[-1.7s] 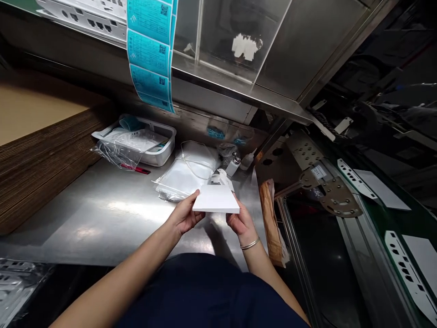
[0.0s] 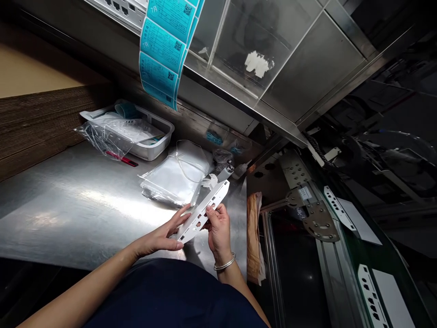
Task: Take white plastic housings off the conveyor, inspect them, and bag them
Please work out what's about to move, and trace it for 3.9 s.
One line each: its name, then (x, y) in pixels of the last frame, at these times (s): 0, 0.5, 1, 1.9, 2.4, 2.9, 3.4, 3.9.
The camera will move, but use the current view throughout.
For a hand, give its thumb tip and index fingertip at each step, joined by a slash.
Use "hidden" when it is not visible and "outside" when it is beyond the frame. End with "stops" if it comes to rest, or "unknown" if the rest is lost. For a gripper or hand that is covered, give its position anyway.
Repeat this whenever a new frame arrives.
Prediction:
white plastic housing: (203, 211) (203, 209) (187, 192) (182, 188) (176, 194) (170, 205) (104, 224) (123, 193)
clear plastic bag: hidden hidden hidden hidden hidden hidden (177, 176) (175, 187)
left hand: (182, 244)/(188, 205) (184, 237)/(188, 207) (164, 221)/(165, 192) (165, 218)/(164, 191) (153, 224)/(154, 197) (144, 234)/(153, 203) (82, 249)/(100, 224) (85, 216)/(121, 195)
right hand: (211, 207)/(213, 211) (210, 206)/(211, 211) (215, 188)/(216, 182) (176, 214)/(161, 205) (210, 183)/(210, 184) (174, 197)/(175, 195) (166, 185)/(168, 174) (166, 189)/(167, 188)

